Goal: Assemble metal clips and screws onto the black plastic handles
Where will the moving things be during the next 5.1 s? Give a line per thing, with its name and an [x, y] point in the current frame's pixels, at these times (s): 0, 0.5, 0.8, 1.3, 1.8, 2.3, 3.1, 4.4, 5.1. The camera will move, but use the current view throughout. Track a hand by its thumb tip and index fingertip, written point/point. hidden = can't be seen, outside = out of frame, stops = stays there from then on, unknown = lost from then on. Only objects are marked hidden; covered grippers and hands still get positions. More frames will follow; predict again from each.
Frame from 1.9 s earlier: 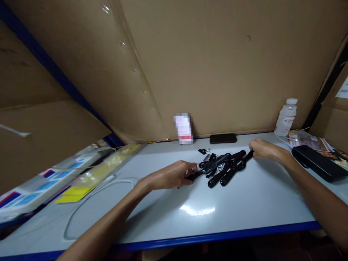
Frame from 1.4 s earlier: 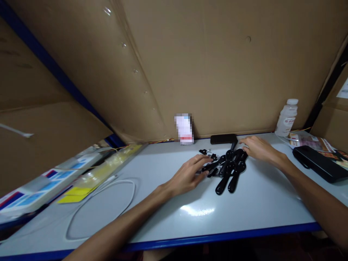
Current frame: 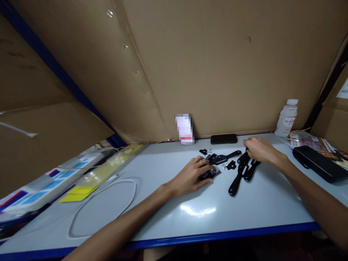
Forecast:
black plastic handle: [223, 158] [229, 154] [242, 152] [238, 150] stops
black plastic handle: [241, 167] [241, 170] [241, 170] [234, 184] [265, 170] [264, 162] [260, 157] stops
black plastic handle: [253, 166] [253, 166] [253, 166] [253, 166] [253, 166] [254, 156] [246, 153] stops
black plastic handle: hidden [249, 151] [249, 151] [249, 151] [249, 151] [247, 153] [239, 151] stops
left hand: [213, 181]/[217, 170] [212, 180]/[222, 174] [211, 180]/[221, 173] [212, 181]/[221, 173] [211, 180]/[221, 173] [214, 182]/[226, 170] [212, 177]/[221, 165] [177, 136]/[194, 139] [176, 136]/[194, 139]
right hand: [251, 151]/[245, 151] [246, 150]/[239, 152] [254, 145]/[251, 147] [232, 200]/[230, 192] [241, 164]/[242, 165] [251, 141]/[253, 141] [244, 139]/[247, 136] [183, 208]/[184, 186] [181, 211]/[181, 195]

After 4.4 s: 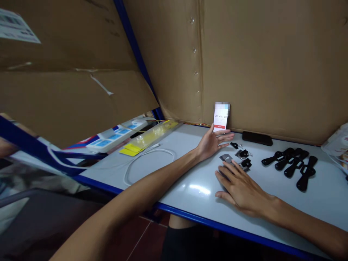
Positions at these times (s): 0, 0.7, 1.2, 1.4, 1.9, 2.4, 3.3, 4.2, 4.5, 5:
right hand: [214, 195]/[214, 174] [213, 198]/[212, 182] [216, 192]/[212, 180] [218, 189]/[217, 186] [217, 185]/[214, 181] [228, 178]/[220, 171] [220, 184]/[216, 179] [226, 177]/[223, 175] [251, 150]/[254, 159] [256, 148]/[260, 157]

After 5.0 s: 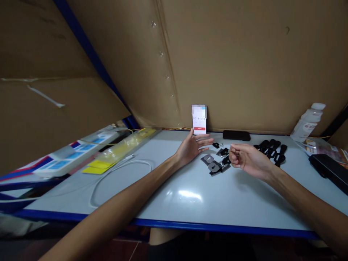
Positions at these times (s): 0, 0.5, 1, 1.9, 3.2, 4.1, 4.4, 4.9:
black plastic handle: [262, 146] [262, 146] [253, 152] [230, 170] [226, 170] [226, 170] [222, 172] [228, 171]
left hand: [195, 127]/[210, 136] [213, 143]/[213, 147] [226, 168]/[232, 159] [215, 150]/[216, 153] [223, 162]/[223, 170] [227, 166]/[225, 173] [231, 168]/[226, 176] [199, 137]/[199, 145]
right hand: [229, 145]/[234, 153] [245, 168]/[242, 169] [251, 156]/[244, 157] [235, 161]/[237, 167] [230, 161]/[224, 163] [232, 158]/[238, 168] [229, 160]/[236, 170] [237, 158]/[248, 166]

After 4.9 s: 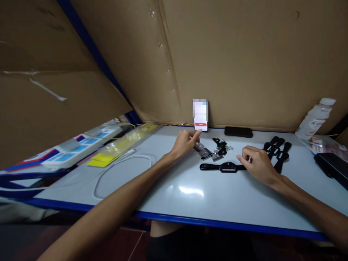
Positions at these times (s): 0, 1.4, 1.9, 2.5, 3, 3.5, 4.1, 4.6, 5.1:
slotted gray metal plate: [204, 153] [228, 156] [230, 162] [230, 169] stops
black metal clip: hidden hidden hidden hidden hidden [208, 154] [208, 154] [231, 167] [231, 168]
left hand: [200, 133]/[200, 140] [227, 155]/[221, 155] [216, 167]/[218, 170] [218, 170]/[222, 170] [219, 172]/[223, 171] [207, 146]/[211, 147] [207, 153]/[207, 154] [230, 165]/[229, 168] [223, 148]/[224, 148]
right hand: [238, 155]/[249, 163] [231, 156]/[236, 165] [234, 157]/[237, 166] [232, 164]/[236, 168] [232, 162]/[235, 167] [238, 152]/[244, 163] [236, 155]/[239, 165] [237, 153]/[239, 162] [238, 152]/[240, 160]

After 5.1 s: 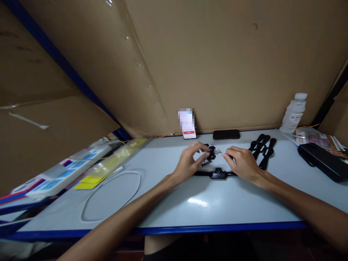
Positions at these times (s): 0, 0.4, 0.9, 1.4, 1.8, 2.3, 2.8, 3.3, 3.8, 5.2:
left hand: [209, 152]/[209, 152] [202, 158]/[207, 158] [203, 157]/[201, 160] [206, 159]/[205, 161] [215, 164]/[212, 168] [214, 164]/[214, 167] [208, 174]/[211, 176] stops
right hand: [224, 154]/[227, 162] [225, 153]/[229, 162] [223, 157]/[227, 162] [221, 156]/[223, 163] [213, 165]/[215, 170] [215, 161]/[216, 167] [218, 166]/[218, 171] [219, 166]/[219, 171] [220, 166]/[217, 170] [223, 166]/[224, 170]

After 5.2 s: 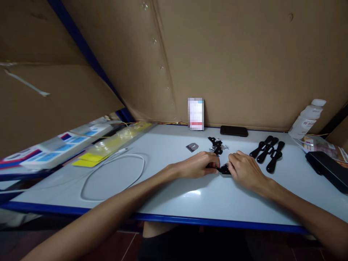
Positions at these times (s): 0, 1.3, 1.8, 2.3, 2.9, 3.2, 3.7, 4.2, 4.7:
left hand: [216, 171]/[217, 172] [217, 172]/[218, 172] [217, 171]/[219, 173] [217, 171]/[218, 173] [217, 171]/[220, 171] [217, 172]/[220, 171] [216, 173]/[224, 168] [216, 173]/[221, 172] [216, 172]/[218, 171]
right hand: [230, 162]/[230, 167] [225, 164]/[234, 177] [225, 163]/[230, 173] [225, 164]/[232, 175] [228, 158]/[238, 172] [228, 157]/[238, 171] [229, 157]/[236, 171] [228, 158]/[234, 171] [224, 164]/[233, 178]

